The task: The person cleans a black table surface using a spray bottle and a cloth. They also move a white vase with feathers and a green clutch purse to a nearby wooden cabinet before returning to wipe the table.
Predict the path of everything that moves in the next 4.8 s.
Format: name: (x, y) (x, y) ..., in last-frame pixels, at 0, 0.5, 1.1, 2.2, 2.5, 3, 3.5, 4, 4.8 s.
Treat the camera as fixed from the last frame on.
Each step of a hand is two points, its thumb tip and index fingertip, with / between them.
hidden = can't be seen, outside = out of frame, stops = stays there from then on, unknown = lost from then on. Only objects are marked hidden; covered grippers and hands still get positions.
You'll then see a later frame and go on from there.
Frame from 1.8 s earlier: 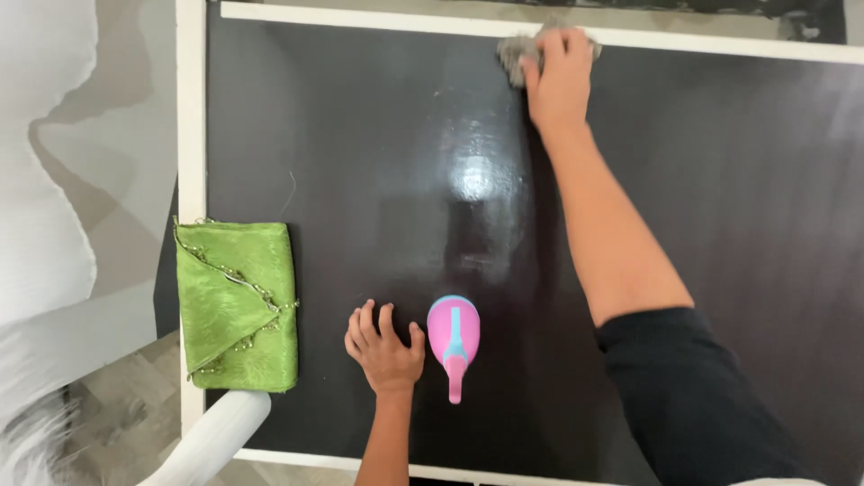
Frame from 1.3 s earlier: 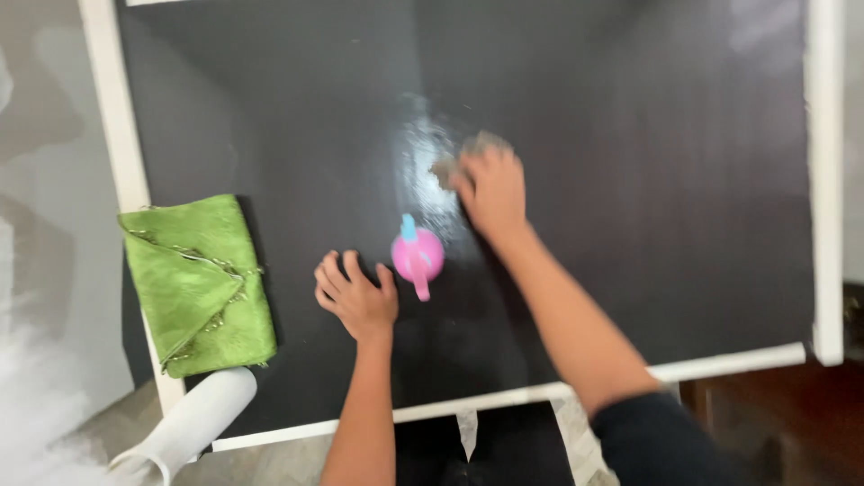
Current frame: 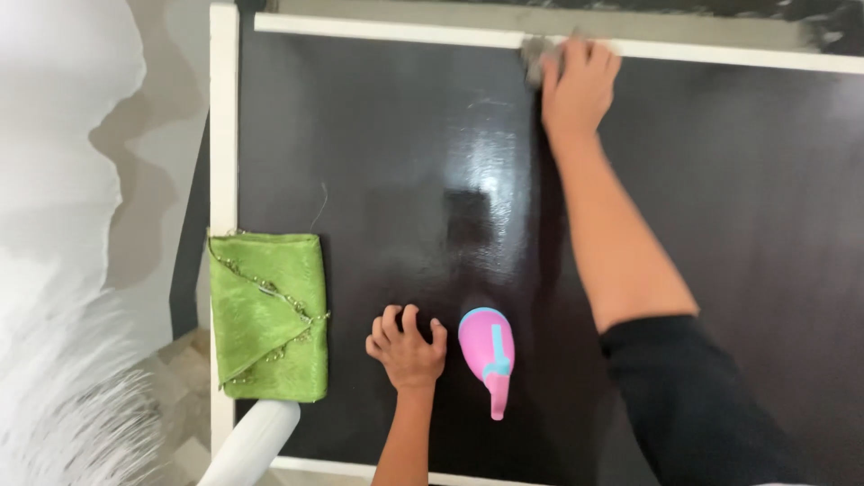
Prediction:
gray cleaning cloth: (548, 57) (545, 212) (521, 454) (524, 467) outside outside outside outside outside
pink spray bottle: (487, 351) (487, 351) (463, 354) (448, 411) outside outside outside outside outside
left hand: (432, 321)/(412, 310) (436, 319)/(416, 307) (482, 358)/(444, 305) (482, 407)/(418, 339) (427, 462)/(411, 441) outside outside outside outside
right hand: (548, 62)/(563, 49) (528, 234)/(540, 220) (503, 470)/(511, 454) outside/(514, 473) outside outside outside outside outside

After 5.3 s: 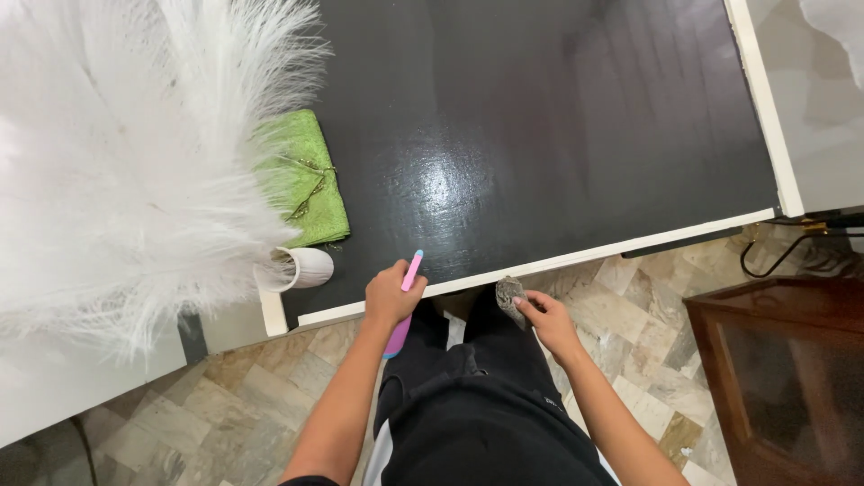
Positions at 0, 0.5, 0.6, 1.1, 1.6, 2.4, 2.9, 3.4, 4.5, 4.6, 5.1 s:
gray cleaning cloth: (510, 297) (513, 289) (512, 284) (506, 228) (515, 197) outside (481, 103) (497, 251) (460, 2) (450, 46) (473, 232)
pink spray bottle: (401, 316) (393, 329) (397, 312) (405, 210) stops
left hand: (419, 280)/(409, 282) (417, 295)/(406, 295) (413, 282)/(406, 279) (412, 196)/(399, 179) (417, 261)/(366, 233) (397, 257)/(376, 244) (400, 244)/(378, 233) (405, 243)/(380, 228) (409, 258)/(383, 246) (403, 257)/(382, 248) (405, 254)/(382, 236)
right hand: (513, 302)/(514, 298) (515, 293)/(516, 289) (513, 290)/(516, 284) (492, 241)/(498, 221) (493, 198)/(515, 171) outside (472, 101)/(472, 84) (481, 249)/(486, 220) (443, 9)/outside (429, 58)/(434, 33) (462, 247)/(458, 221)

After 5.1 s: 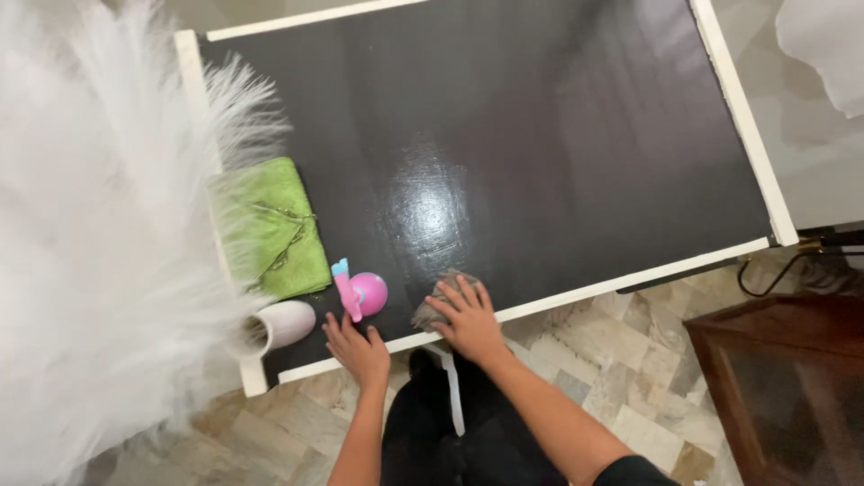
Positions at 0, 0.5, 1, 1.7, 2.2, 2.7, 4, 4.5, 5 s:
gray cleaning cloth: (445, 300) (500, 258) (608, 327) stops
white vase with feathers: (279, 325) (279, 325) (279, 325) (386, 403) outside outside hidden hidden hidden
left hand: (371, 330)/(346, 313) (344, 421)/(331, 399) (294, 420)/(283, 397) outside/(309, 451) outside outside outside unknown
right hand: (431, 325)/(425, 298) (473, 298)/(486, 261) (342, 414)/(360, 342) (430, 413)/(432, 381) outside outside unknown

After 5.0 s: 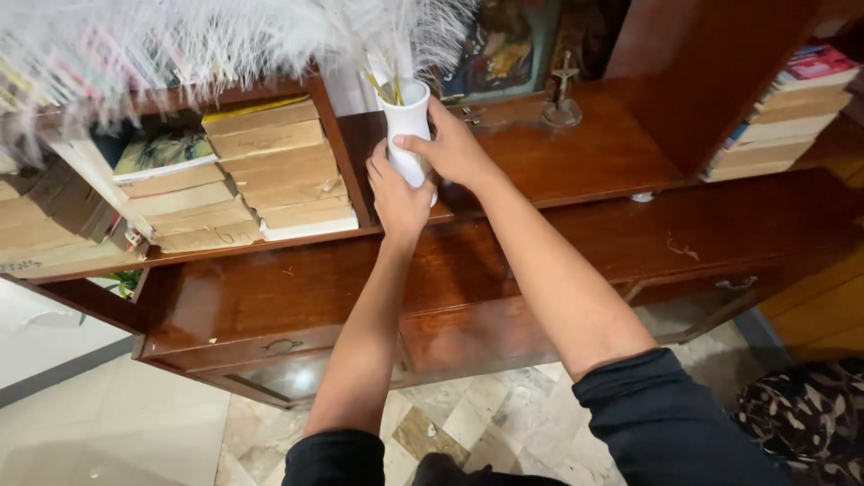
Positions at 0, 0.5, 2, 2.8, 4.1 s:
left hand: (432, 176)/(384, 142) (428, 177)/(383, 143) outside outside outside
right hand: (403, 145)/(407, 99) (393, 143)/(407, 89) outside outside outside

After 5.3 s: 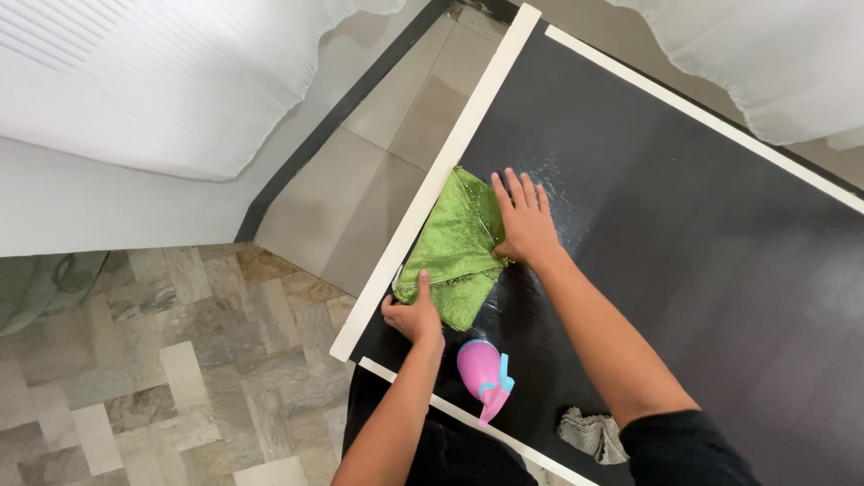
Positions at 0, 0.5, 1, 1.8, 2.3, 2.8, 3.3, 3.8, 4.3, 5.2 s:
green beaded clutch purse: (454, 250) (486, 270) (592, 410) outside outside outside outside outside outside outside
left hand: (426, 272)/(390, 298) (472, 272)/(428, 267) (528, 385)/(520, 351) outside outside outside outside outside outside outside
right hand: (498, 255)/(496, 177) (512, 284)/(537, 255) (587, 438)/(626, 409) outside outside outside outside outside outside outside

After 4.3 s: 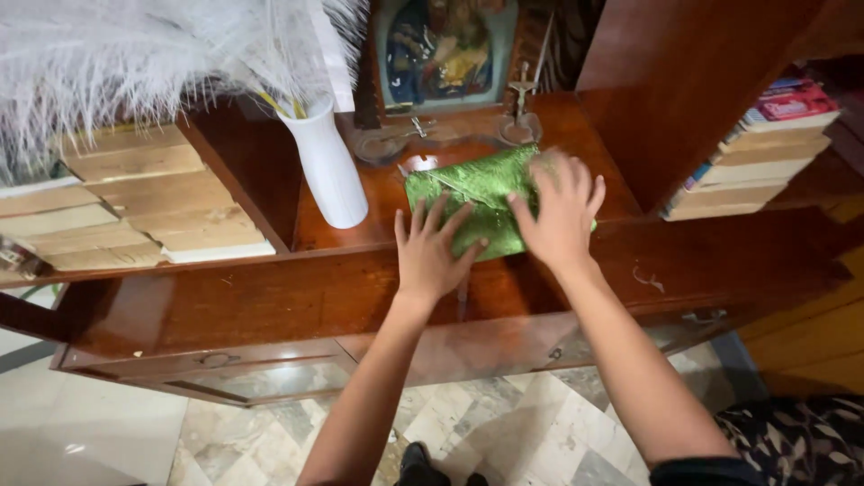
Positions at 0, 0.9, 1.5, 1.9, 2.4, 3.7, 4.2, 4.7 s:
left hand: (482, 246)/(472, 205) (480, 221)/(502, 195) (474, 210)/(470, 196) (492, 212)/(470, 202) (501, 232)/(481, 204) (494, 216)/(488, 197) (491, 216)/(485, 195) (492, 216)/(479, 210)
right hand: (512, 196)/(529, 170) (510, 216)/(509, 197) (502, 215)/(505, 191) (502, 207)/(510, 181) (500, 202)/(502, 185) (500, 191)/(498, 181) (493, 193)/(492, 178) (500, 195)/(495, 192)

